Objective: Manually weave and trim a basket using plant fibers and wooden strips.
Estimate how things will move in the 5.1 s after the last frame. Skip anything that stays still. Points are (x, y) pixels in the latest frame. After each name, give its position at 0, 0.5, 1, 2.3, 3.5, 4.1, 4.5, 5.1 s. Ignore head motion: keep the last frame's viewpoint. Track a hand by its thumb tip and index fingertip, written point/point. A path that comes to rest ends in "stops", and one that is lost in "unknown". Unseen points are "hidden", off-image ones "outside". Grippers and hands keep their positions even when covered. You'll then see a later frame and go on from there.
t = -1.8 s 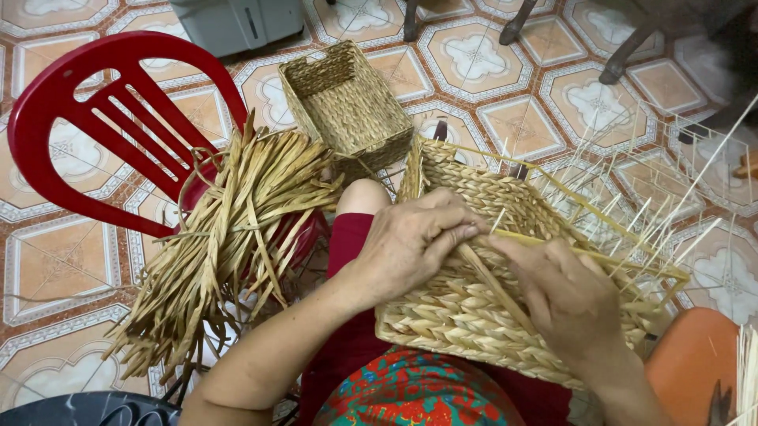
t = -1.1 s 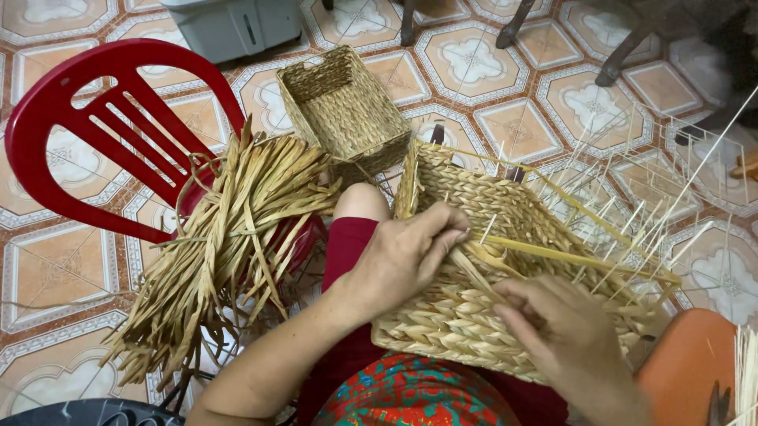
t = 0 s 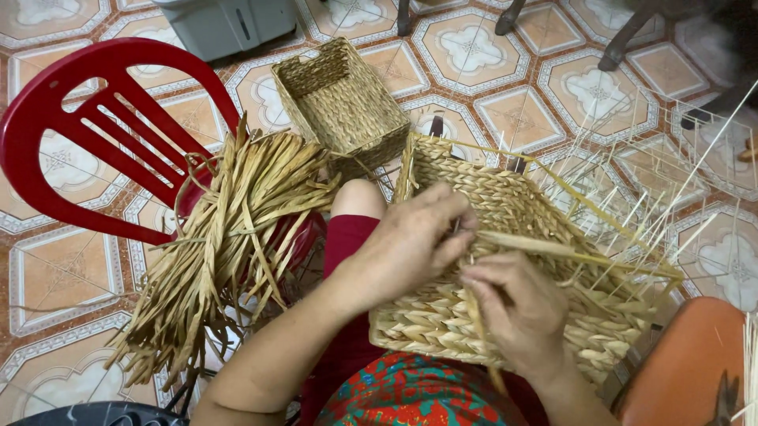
long dried fiber strand: (476, 317) (471, 314) (483, 317) (506, 285) (491, 302) (497, 272) (476, 267) (487, 254)
short dried fiber strand: (515, 243) hidden hidden hidden hidden hidden (512, 281) (512, 281)
left hand: (472, 235)/(465, 227) (465, 226)/(470, 209) (481, 248)/(481, 204) (473, 285)/(469, 272) (466, 292)/(464, 282) (466, 278)/(461, 264) (462, 276)/(457, 264) (456, 249)/(465, 216)
right hand: (477, 267)/(482, 261) (492, 263)/(488, 241) (497, 276)/(489, 259) (529, 269)/(522, 258) (491, 264)/(475, 253) (506, 233)/(479, 224) (472, 237)/(472, 245) (506, 255)/(506, 264)

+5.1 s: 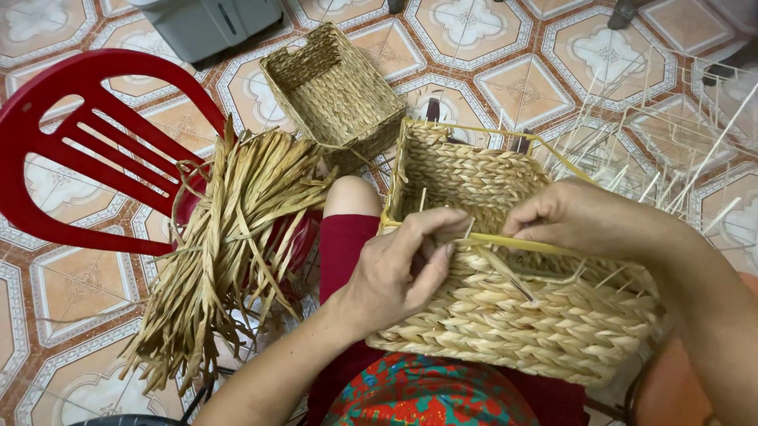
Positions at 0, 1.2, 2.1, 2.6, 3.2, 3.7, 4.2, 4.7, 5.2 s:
unfinished woven basket with yellow rim: (507, 254) (514, 268) (510, 265) stops
long dried fiber strand: (488, 245) (492, 276) (507, 263) (480, 243) (483, 252) (487, 256) hidden hidden hidden
short dried fiber strand: (509, 276) hidden (490, 297) (483, 295) stops
left hand: (447, 249)/(453, 214) (477, 265)/(450, 238) (464, 256)/(455, 246) (464, 251)/(454, 245) (457, 227)/(467, 245) (459, 236)/(476, 238) (462, 247)/(477, 243) (463, 246)/(478, 242) (469, 234)/(470, 229)
right hand: (506, 247)/(507, 256) (510, 302)/(523, 296) (546, 262)/(534, 255) (489, 264)/(492, 253) (484, 284)/(478, 257) (485, 272)/(495, 256) (483, 275)/(491, 263) (481, 261)/(495, 254) (497, 253)/(493, 234)

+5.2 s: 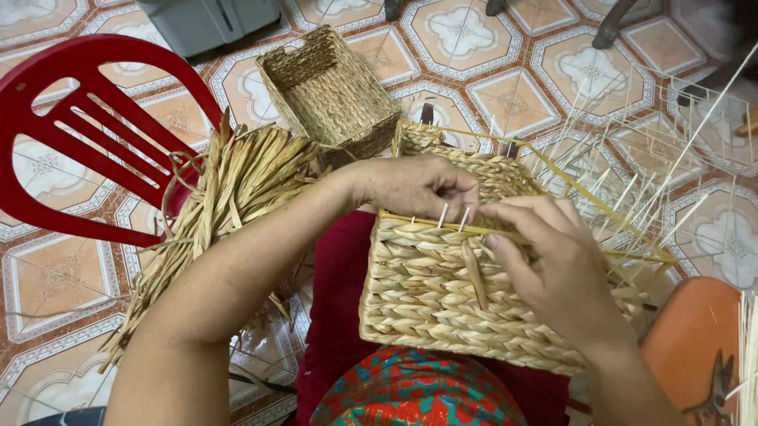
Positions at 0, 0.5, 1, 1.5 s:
short dried fiber strand: (474, 276) (474, 276) (486, 244) (489, 230)
left hand: (462, 223)/(464, 220) (399, 174)/(389, 166) (436, 221)/(443, 224) (432, 218)/(442, 222)
right hand: (489, 241)/(486, 223) (488, 243)/(478, 226) (481, 261)/(494, 262) (485, 240)/(482, 232)

